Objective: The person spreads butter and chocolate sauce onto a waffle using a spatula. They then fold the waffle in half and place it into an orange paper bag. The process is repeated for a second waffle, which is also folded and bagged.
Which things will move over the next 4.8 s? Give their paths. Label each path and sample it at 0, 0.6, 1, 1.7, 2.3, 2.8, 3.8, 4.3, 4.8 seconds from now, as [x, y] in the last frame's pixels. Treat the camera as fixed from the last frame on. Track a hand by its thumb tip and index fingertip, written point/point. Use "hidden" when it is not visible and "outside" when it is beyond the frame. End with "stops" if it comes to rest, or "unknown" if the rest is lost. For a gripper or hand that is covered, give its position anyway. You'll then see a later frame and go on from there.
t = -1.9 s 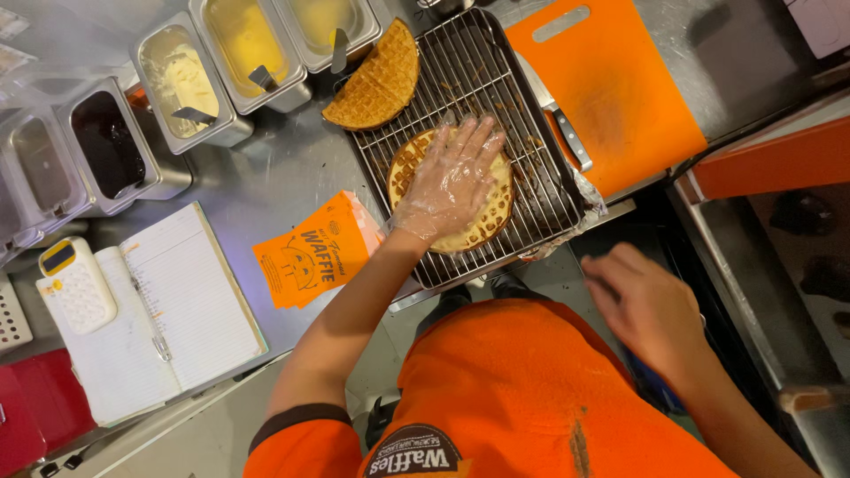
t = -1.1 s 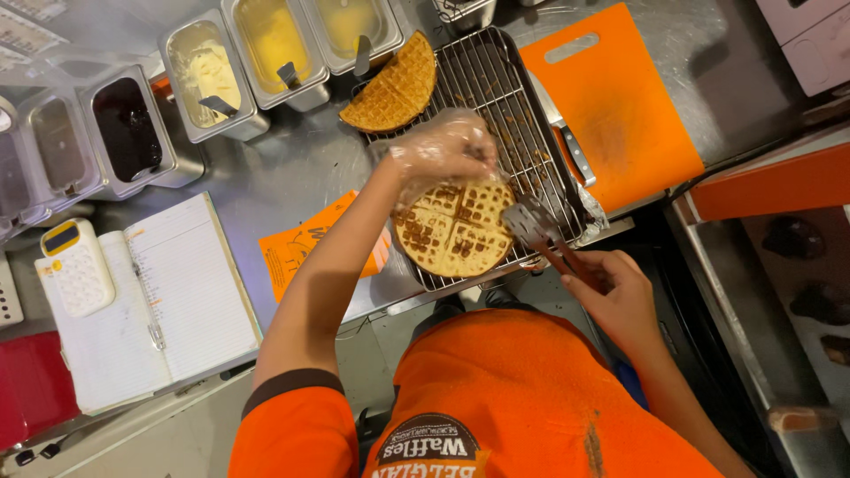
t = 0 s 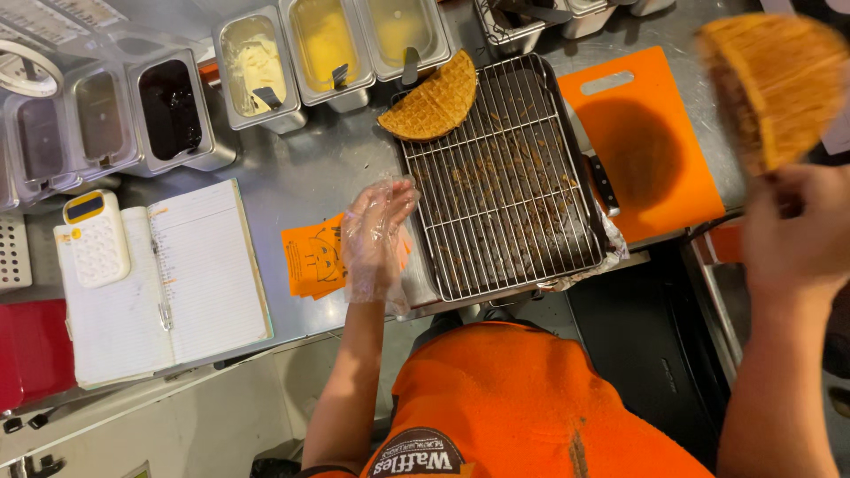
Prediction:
round waffle: [776, 90] [605, 157] [497, 193] [473, 205] stops
metal slotted tongs: [757, 146] [644, 185] [579, 183] [616, 176] stops
butter spatula: [267, 97] [267, 97] [267, 97] [267, 97] [267, 104] [267, 110] [527, 186] [522, 203] [521, 210]
left hand: [379, 193]/[397, 182] [431, 166]/[443, 156] [423, 165]/[474, 154] [223, 181]/[239, 173] [218, 140]/[231, 142] [224, 140]/[240, 141] [437, 178]/[419, 144] [458, 168]/[463, 135] [456, 171]/[460, 140]
right hand: [753, 197]/[763, 197] [666, 225]/[683, 215] [589, 220]/[604, 204] [312, 133]/[277, 103] [226, 49]/[217, 38] [267, 100]/[266, 99] [566, 208]/[560, 185] [562, 230]/[553, 209] [560, 230]/[551, 214]

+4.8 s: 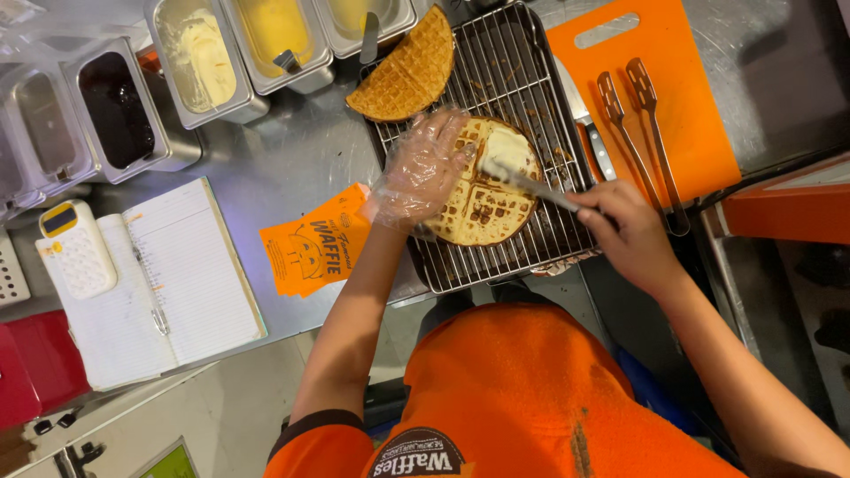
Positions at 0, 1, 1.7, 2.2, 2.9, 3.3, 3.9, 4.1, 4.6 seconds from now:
butter spatula: [537, 187] [524, 180] [548, 166] [532, 158] [574, 200] [560, 186] [569, 237] [592, 219] [172, 88]
left hand: [461, 151]/[462, 113] [461, 153]/[463, 116] [459, 154]/[467, 118] [457, 150]/[465, 118] [456, 149]/[465, 116] [455, 149]/[461, 114] [462, 144]/[467, 112] [446, 151]/[447, 117] [187, 143]/[202, 137]
right hand: [582, 210]/[571, 193] [574, 199]/[560, 181] [588, 208]/[578, 190] [584, 190]/[576, 172] [619, 233]/[608, 213] [601, 228]/[586, 205] [621, 260]/[619, 258] [644, 241]/[631, 252] [182, 83]/[176, 78]

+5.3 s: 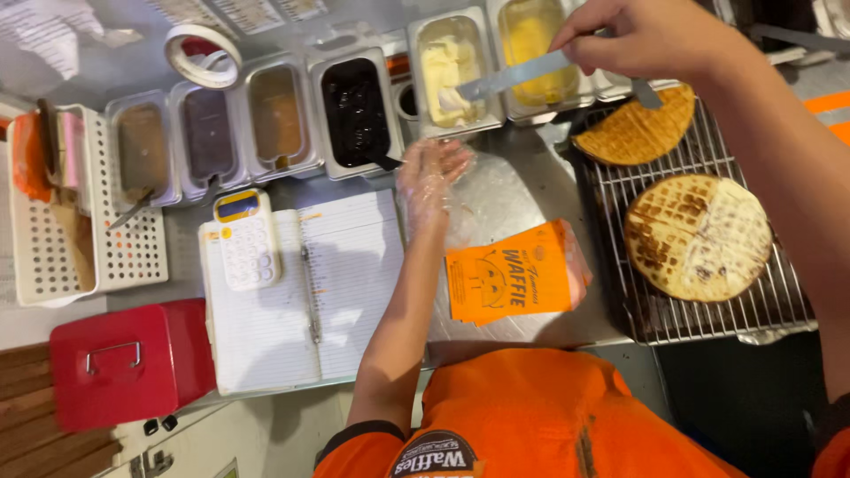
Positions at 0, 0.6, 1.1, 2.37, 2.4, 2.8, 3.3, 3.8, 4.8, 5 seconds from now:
butter spatula: [515, 74] [752, 285] [725, 312] [797, 302] [783, 297] [810, 282] [489, 65] [490, 74] [522, 53] [661, 106]
left hand: [433, 141]/[439, 138] [680, 210]/[683, 164] [679, 212]/[695, 164] [687, 212]/[690, 155] [686, 213]/[690, 155] [665, 212]/[678, 179] [428, 126]/[434, 124] [433, 124]/[442, 123] [433, 126]/[439, 122] [436, 144]/[445, 139]
right hand: [573, 56]/[556, 51] [795, 334]/[795, 312] [759, 356]/[758, 338] [824, 349]/[829, 327] [818, 351]/[825, 329] [845, 341]/outside [522, 68]/[515, 67] [522, 49]/[519, 51] [559, 32]/[549, 40] [761, 126]/[740, 110]

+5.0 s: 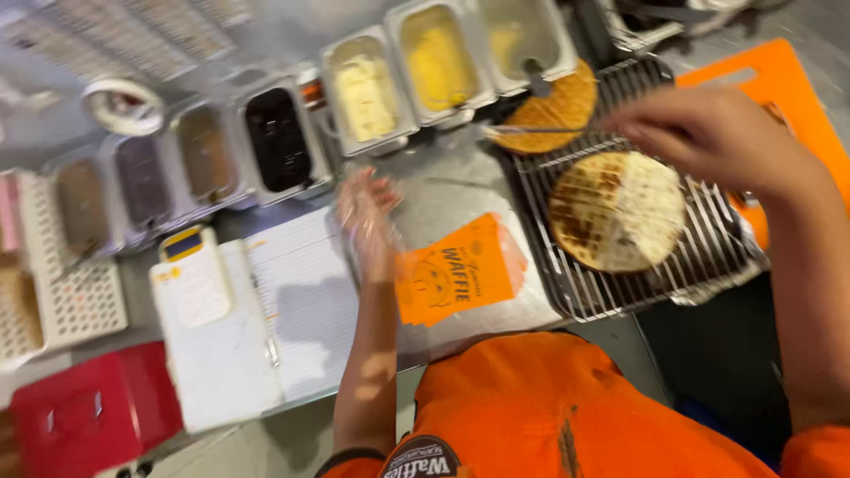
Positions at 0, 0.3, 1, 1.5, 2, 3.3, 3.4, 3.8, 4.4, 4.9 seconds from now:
round waffle: [618, 211] [618, 211] [618, 211] [618, 211] [618, 211] [612, 171] [618, 174] [656, 173] [641, 171] [641, 171]
butter spatula: [547, 130] [669, 267] [694, 279] [703, 289] hidden [429, 114] stops
chocolate spatula: [681, 24] [681, 24] [681, 24] [681, 24] [681, 24] [681, 24] [681, 24] [695, 13] outside outside
left hand: [364, 181]/[375, 175] [554, 197]/[548, 168] [592, 201]/[587, 161] [583, 205]/[579, 163] [569, 210]/[549, 179] [701, 218]/[707, 184] [721, 207]/[744, 167] [729, 195]/[717, 178] [699, 230]/[718, 197] [691, 229]/[709, 206]
right hand: [635, 140]/[618, 126] [725, 305]/[719, 285] [733, 330]/[732, 308] [748, 336]/[754, 311] [430, 101]/[429, 96] [811, 155]/[841, 119] [819, 112]/[846, 72] [695, 14]/[700, 12] outside outside

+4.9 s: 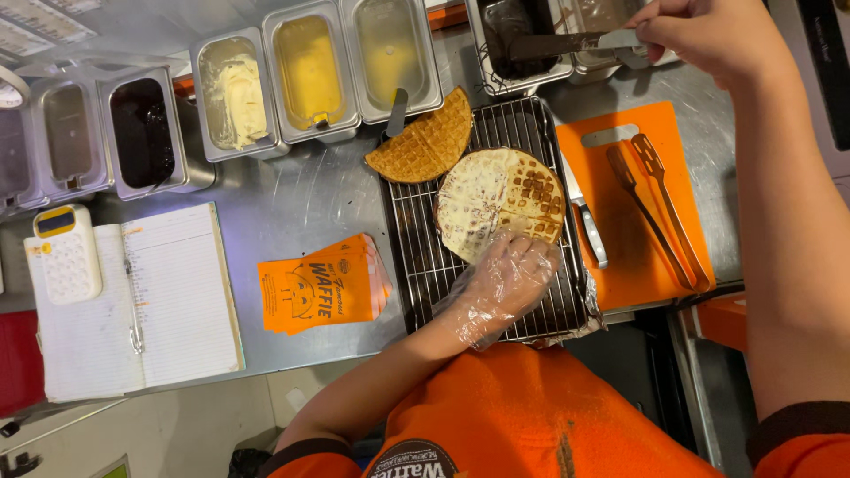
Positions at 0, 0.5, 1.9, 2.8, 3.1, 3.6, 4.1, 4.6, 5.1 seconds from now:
chocolate spatula: [582, 42] [582, 42] [561, 197] [561, 186] [548, 235] [530, 259] [570, 261] [593, 256] [554, 46]
left hand: [538, 271]/[553, 251] [533, 271]/[549, 250] [517, 276]/[536, 261] [521, 274]/[536, 262] [514, 267]/[529, 260] [497, 270]/[510, 266] [490, 272]/[507, 264] [495, 279]/[504, 264] [502, 279]/[505, 274]
right hand: [642, 26]/[642, 31] [640, 23]/[633, 24] [604, 239]/[590, 210] [610, 219]/[588, 194] [603, 263]/[587, 238] [584, 293]/[562, 268] [617, 282]/[612, 280] [645, 280]/[641, 301] [587, 44]/[586, 39]

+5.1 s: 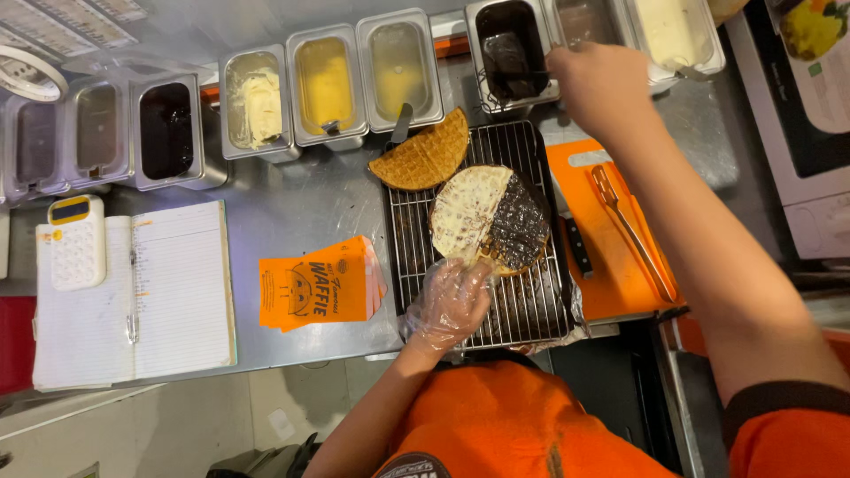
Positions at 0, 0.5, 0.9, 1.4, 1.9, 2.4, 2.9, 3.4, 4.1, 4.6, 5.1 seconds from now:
chocolate spatula: [527, 74] [550, 70] [550, 67] [567, 167] [547, 213] [528, 275] [516, 291] [552, 293] [542, 250] [511, 294] [525, 311]
left hand: [479, 285]/[481, 281] [477, 283]/[479, 282] [481, 283]/[484, 276] [472, 287]/[474, 274] [474, 301]/[485, 281] [473, 304]/[479, 288] [451, 293]/[463, 290] [453, 290]/[463, 280] [449, 282]/[448, 275] [436, 276]/[446, 276] [438, 275]/[447, 276]
right hand: [559, 77]/[559, 73] [594, 54]/[594, 49] [594, 48]/[588, 48] [623, 181]/[620, 183] [589, 254]/[584, 239] [574, 312]/[563, 293] [561, 330]/[545, 306] [600, 337]/[584, 312] [579, 300]/[573, 279] [556, 340]/[539, 312] [577, 358]/[559, 331]

